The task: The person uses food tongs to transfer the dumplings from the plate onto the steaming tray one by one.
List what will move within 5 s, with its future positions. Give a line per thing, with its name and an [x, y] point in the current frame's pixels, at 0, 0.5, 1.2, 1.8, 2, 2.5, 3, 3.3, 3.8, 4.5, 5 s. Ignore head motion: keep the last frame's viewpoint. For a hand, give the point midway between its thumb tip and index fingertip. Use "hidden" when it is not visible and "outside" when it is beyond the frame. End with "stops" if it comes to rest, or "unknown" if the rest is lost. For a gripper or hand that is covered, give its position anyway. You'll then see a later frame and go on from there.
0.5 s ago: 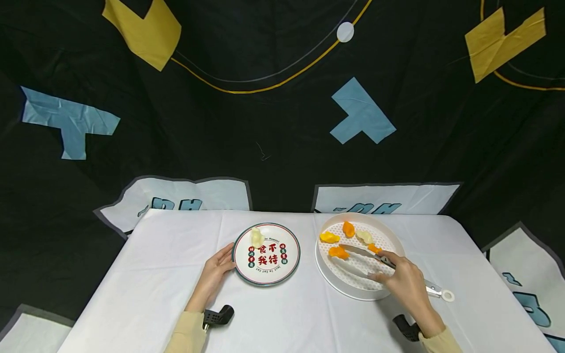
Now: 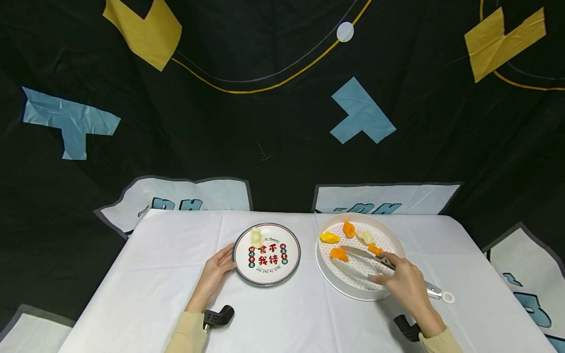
metal food tongs with white tips: [393, 274] [388, 269] [355, 258] [311, 252] [301, 251] [294, 254] [293, 255] [292, 255] [299, 251] [330, 246] [371, 257]
pale cream dumpling: [257, 238] [257, 238] [257, 238] [257, 238] [257, 238] [257, 238] [256, 238] [256, 239] [261, 237] [284, 231] [317, 235]
right hand: [367, 263] [363, 259] [332, 249] [295, 246] [286, 247] [278, 248] [275, 247] [276, 247] [283, 246] [314, 242] [349, 249]

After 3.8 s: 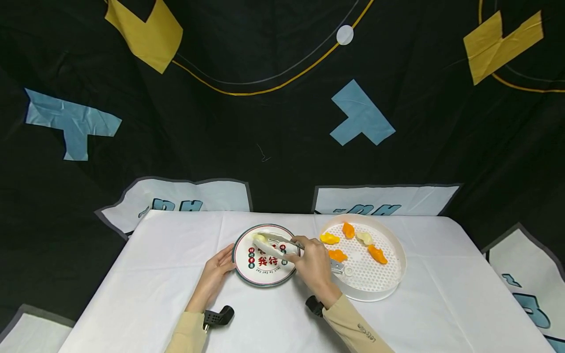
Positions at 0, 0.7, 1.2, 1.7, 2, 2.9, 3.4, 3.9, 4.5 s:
metal food tongs with white tips: [298, 252] [329, 247] [370, 258] [403, 275] [413, 284] [418, 291] [406, 283] [379, 275] [342, 280]
pale cream dumpling: [260, 238] [284, 232] [317, 236] [346, 247] [356, 255] [359, 270] stops
right hand: [282, 246] [313, 243] [349, 250] [377, 264] [387, 271] [388, 276] [379, 269] [356, 265] [322, 269]

